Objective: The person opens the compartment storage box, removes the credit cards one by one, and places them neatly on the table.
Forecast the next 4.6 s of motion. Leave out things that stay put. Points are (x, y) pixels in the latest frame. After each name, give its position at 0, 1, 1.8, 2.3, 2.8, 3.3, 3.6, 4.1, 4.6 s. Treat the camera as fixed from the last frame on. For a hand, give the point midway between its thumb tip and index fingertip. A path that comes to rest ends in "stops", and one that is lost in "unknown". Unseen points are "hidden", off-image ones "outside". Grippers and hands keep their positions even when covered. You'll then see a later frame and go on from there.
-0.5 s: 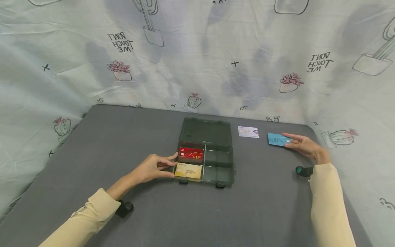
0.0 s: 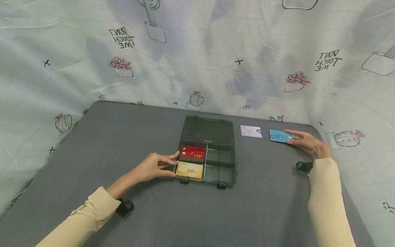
right hand: (285, 137) (279, 133) (281, 135) (281, 136) (282, 136) (293, 131) (291, 131) (278, 140) (258, 148)

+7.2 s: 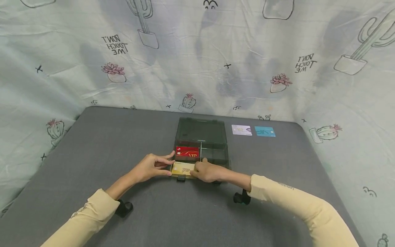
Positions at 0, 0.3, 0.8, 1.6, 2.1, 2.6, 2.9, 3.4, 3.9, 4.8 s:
yellow card: (185, 169) (185, 169) (185, 168) (188, 167) (189, 166) (194, 165) (197, 164) (206, 163) (221, 160) (244, 152)
right hand: (193, 177) (192, 175) (193, 172) (192, 161) (191, 168) (197, 165) (202, 164) (213, 162) (227, 159) (251, 154)

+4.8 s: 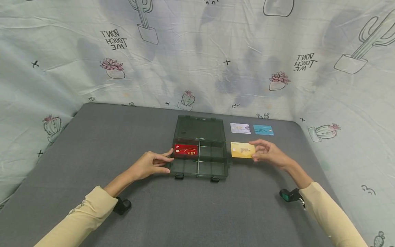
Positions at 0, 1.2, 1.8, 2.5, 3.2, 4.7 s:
yellow card: (243, 150) (253, 147) (250, 141) (248, 140) (245, 140) (243, 146)
right hand: (250, 152) (260, 149) (257, 143) (254, 141) (252, 140) (249, 148)

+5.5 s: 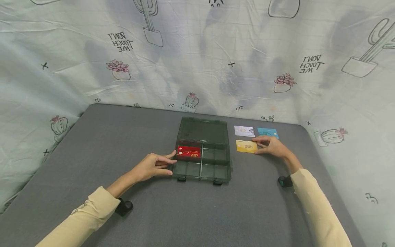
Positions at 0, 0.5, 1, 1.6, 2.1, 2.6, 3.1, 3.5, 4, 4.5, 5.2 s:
right hand: (253, 148) (254, 145) (259, 137) (244, 146) (226, 154) (210, 155) (199, 153) (198, 153) (194, 152) (194, 152) (193, 145)

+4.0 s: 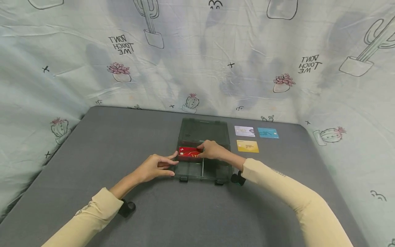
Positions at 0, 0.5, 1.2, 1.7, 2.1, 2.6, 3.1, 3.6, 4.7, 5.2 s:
red VIP card: (191, 152) (191, 151) (191, 150) (194, 152) (201, 150) (202, 151) (207, 149) (211, 152) (229, 151) (244, 150)
right hand: (195, 153) (195, 153) (194, 146) (194, 152) (203, 148) (206, 151) (211, 149) (215, 151) (234, 152) (248, 150)

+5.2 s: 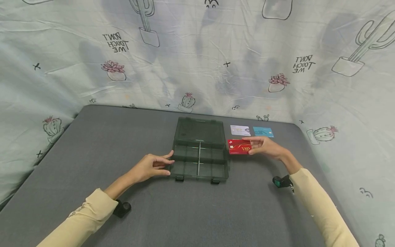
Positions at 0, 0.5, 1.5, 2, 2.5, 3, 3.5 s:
red VIP card: (240, 147) (254, 143) (270, 144) (269, 143) (268, 144) (268, 144) hidden
right hand: (244, 146) (257, 143) (273, 144) stops

